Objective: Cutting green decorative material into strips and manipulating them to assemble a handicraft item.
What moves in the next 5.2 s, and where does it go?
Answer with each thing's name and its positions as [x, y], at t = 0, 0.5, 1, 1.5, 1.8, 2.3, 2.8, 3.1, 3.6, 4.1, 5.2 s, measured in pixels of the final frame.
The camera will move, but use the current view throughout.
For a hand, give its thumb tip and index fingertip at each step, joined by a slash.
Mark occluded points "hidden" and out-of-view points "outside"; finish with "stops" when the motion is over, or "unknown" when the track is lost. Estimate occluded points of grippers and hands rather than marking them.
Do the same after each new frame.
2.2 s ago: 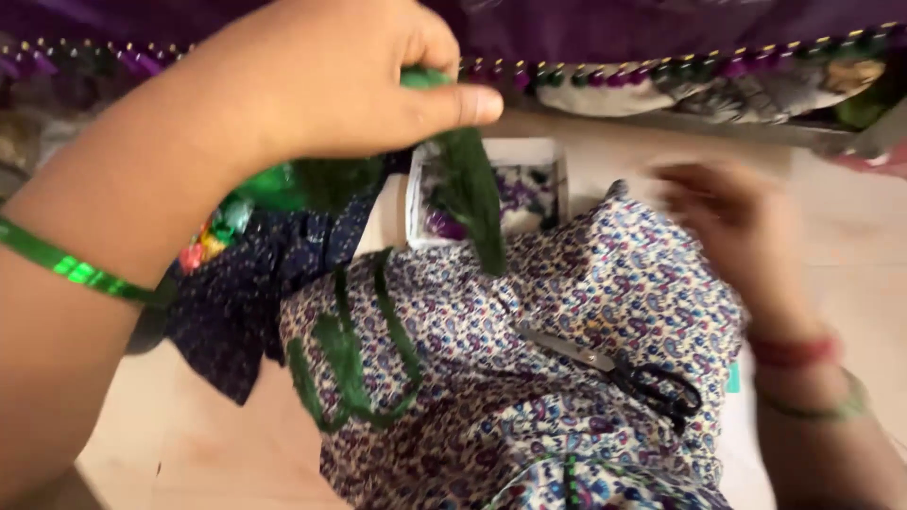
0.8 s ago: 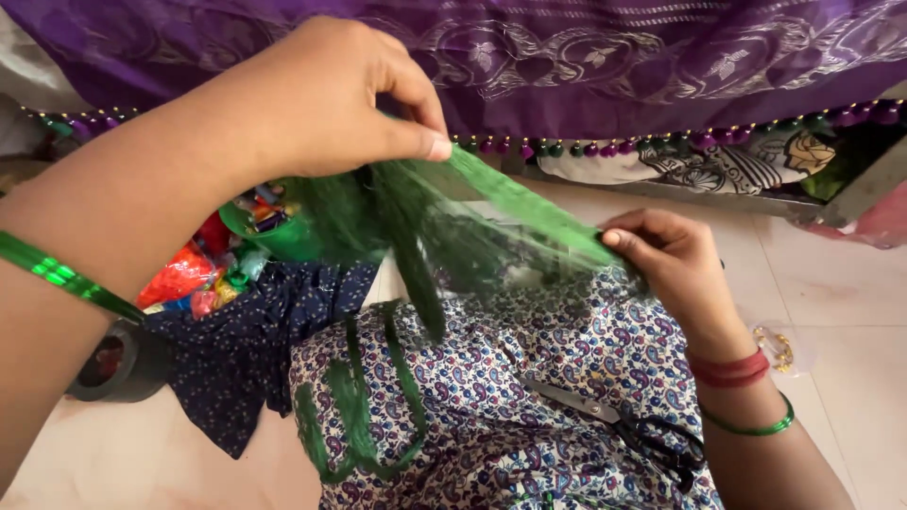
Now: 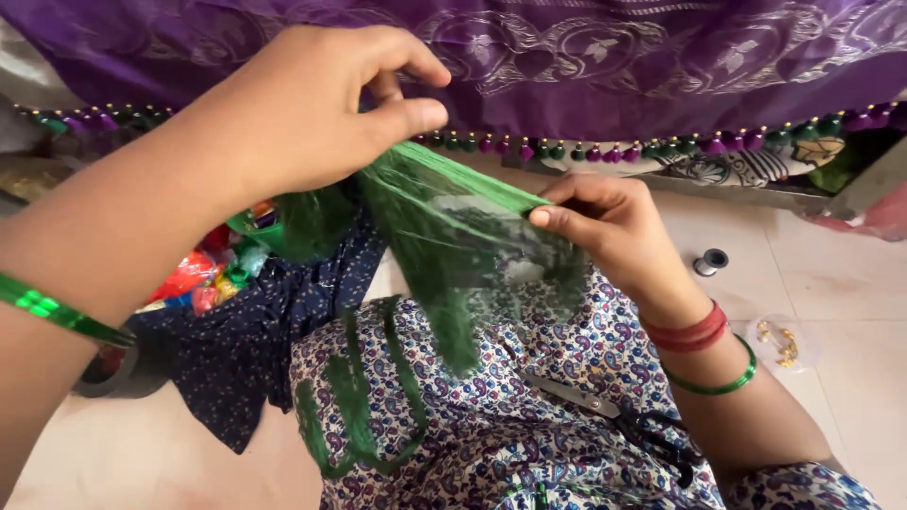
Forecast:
thick green thread bundle: [432, 220] [439, 210] [427, 229] [445, 254] [453, 265] [484, 244] [487, 277] [485, 279] [503, 260] [490, 277] [507, 333]
left hand: [435, 119]/[435, 83] [429, 156]/[422, 140] [471, 190]/[455, 174] [480, 221]/[471, 186] [445, 227]/[449, 210] [520, 209]/[520, 192] [524, 235]/[505, 247] [504, 243]/[504, 247] [527, 211]/[520, 200] [522, 253]/[522, 238] [516, 329]/[518, 345]
right hand: [538, 216]/[537, 212] [616, 218]/[613, 216] [648, 193]/[643, 172] [524, 227]/[522, 227] [629, 239]/[618, 239] [710, 209]/[703, 199] [584, 264]/[572, 266] [655, 265]/[644, 269] [589, 267]/[581, 263] [688, 252]/[675, 258] [636, 287]/[633, 291]

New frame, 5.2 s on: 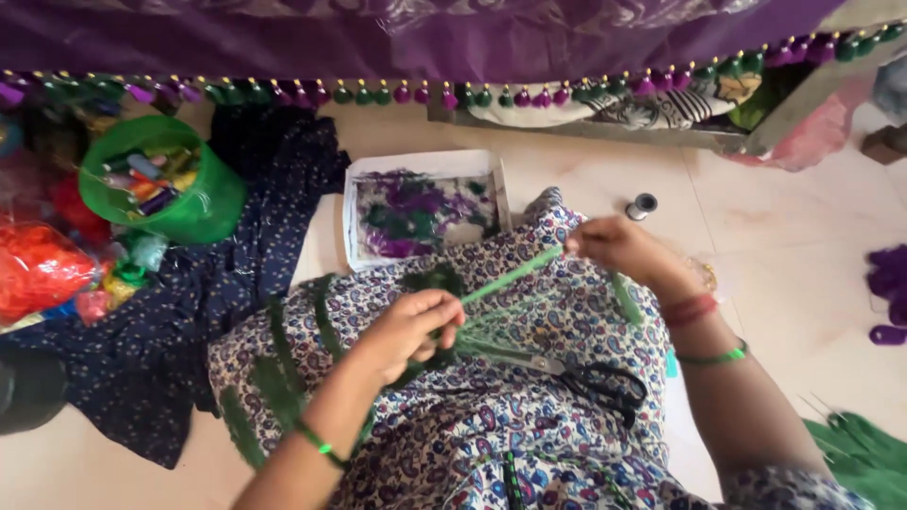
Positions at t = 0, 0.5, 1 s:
thick green thread bundle: [446, 312] [453, 332] [422, 304]
left hand: [454, 308]/[458, 325] [463, 264]/[470, 278] [392, 231]/[403, 249]
right hand: [571, 249]/[569, 253] [557, 215]/[566, 215] [746, 311]/[739, 308]

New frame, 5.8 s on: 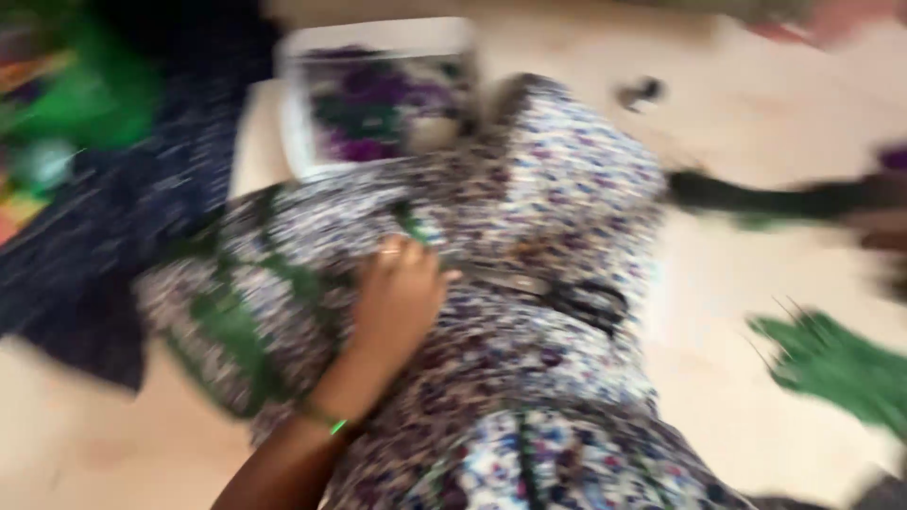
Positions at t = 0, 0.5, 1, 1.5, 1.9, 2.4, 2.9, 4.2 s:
thick green thread bundle: hidden [629, 293] [528, 182] outside [588, 254] [449, 247] [476, 205] [481, 296]
thin green thread strand: [411, 222] [298, 278] stops
left hand: [465, 284]/[443, 265] [559, 320]/[565, 313] [479, 220]/[496, 218] [483, 229]/[482, 218] [663, 308]/[665, 190] [415, 158]/[448, 204] [452, 230]/[451, 283] [532, 323]/[500, 338]

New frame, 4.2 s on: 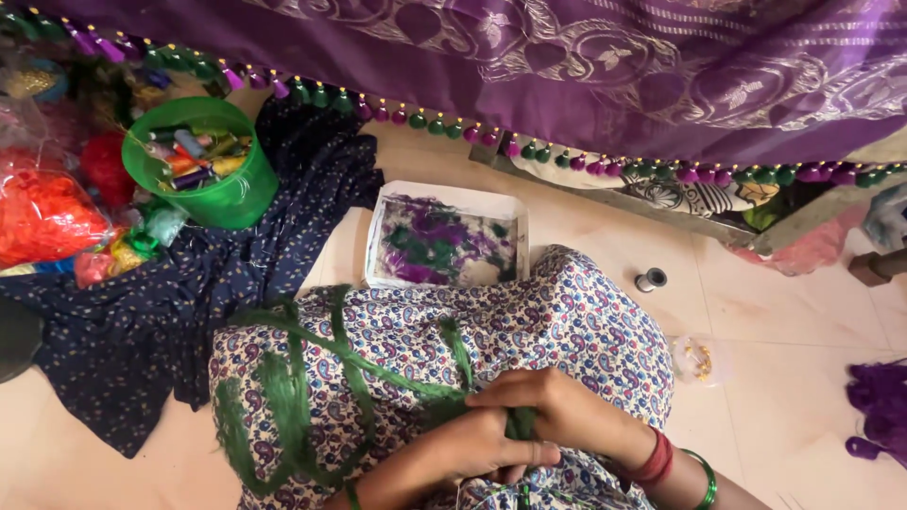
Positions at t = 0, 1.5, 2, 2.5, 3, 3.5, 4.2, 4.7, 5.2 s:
thick green thread bundle: [513, 422] [714, 459] hidden hidden hidden hidden hidden hidden hidden
thin green thread strand: [383, 374] [383, 374] [383, 374] [383, 374] [404, 380] [435, 374] [456, 295] [418, 346] [579, 312]
left hand: [554, 459]/[521, 470] [516, 407]/[536, 374] [531, 374]/[532, 343] [280, 331]/[275, 321] [378, 370]/[384, 368] [413, 382]/[407, 374] [360, 311]/[363, 293] [90, 448]/[99, 405] [502, 300]/[523, 333]
right hand: [510, 422]/[473, 401] outside unknown

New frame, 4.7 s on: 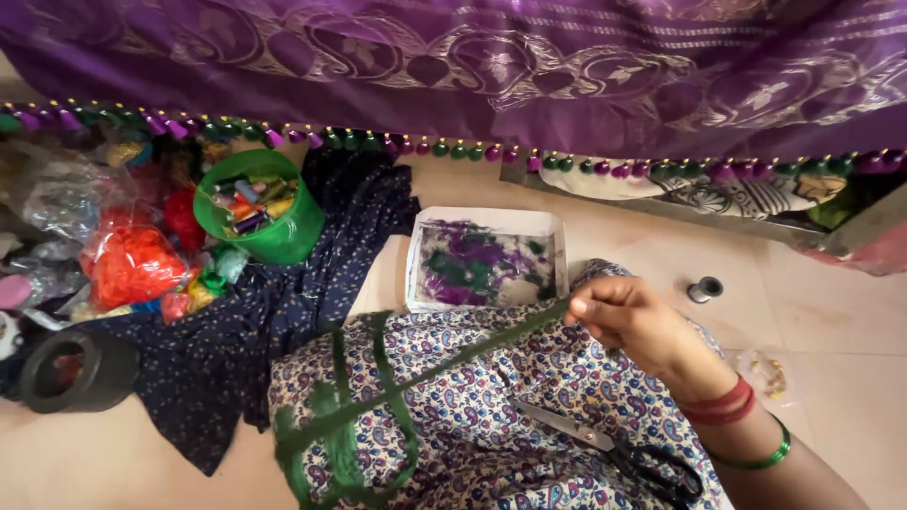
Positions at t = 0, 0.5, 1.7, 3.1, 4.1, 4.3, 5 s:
thin green thread strand: [453, 361] [614, 327] [599, 396] [594, 391] [584, 409] [585, 399] [580, 402]
turquoise comb: hidden hidden hidden hidden [716, 351] [740, 355] [738, 356]
left hand: [175, 452]/[181, 413] [537, 314]/[561, 348] [550, 402]/[552, 412] [478, 380]/[483, 398] [472, 374]/[472, 397] [460, 371]/[460, 392] [450, 368]/[451, 389]
right hand: [582, 305]/[576, 320] [758, 302]/[745, 312] [659, 390]/[660, 384] [718, 458]/[716, 435] [715, 413]/[728, 401] [734, 410]/[742, 407] [726, 422]/[734, 415]

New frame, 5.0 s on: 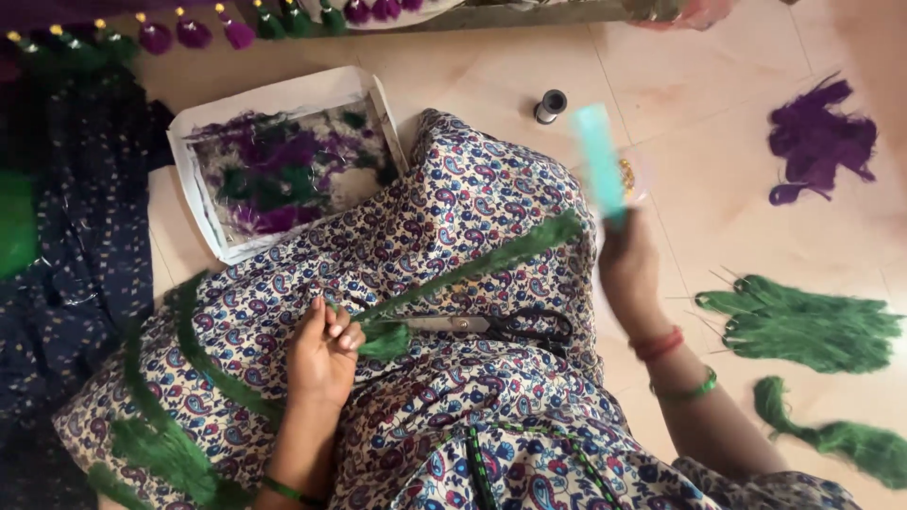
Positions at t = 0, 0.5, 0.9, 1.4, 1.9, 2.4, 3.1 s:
turquoise comb: [601, 166] [587, 168] [565, 186] [584, 186] [502, 237] [538, 199] [509, 220]
right hand: [601, 234]/[606, 224] [595, 225]/[604, 219] [586, 251]/[590, 240] [599, 245]/[605, 235] [576, 271]/[565, 247] [576, 251]/[575, 236] [576, 249]/[574, 229]

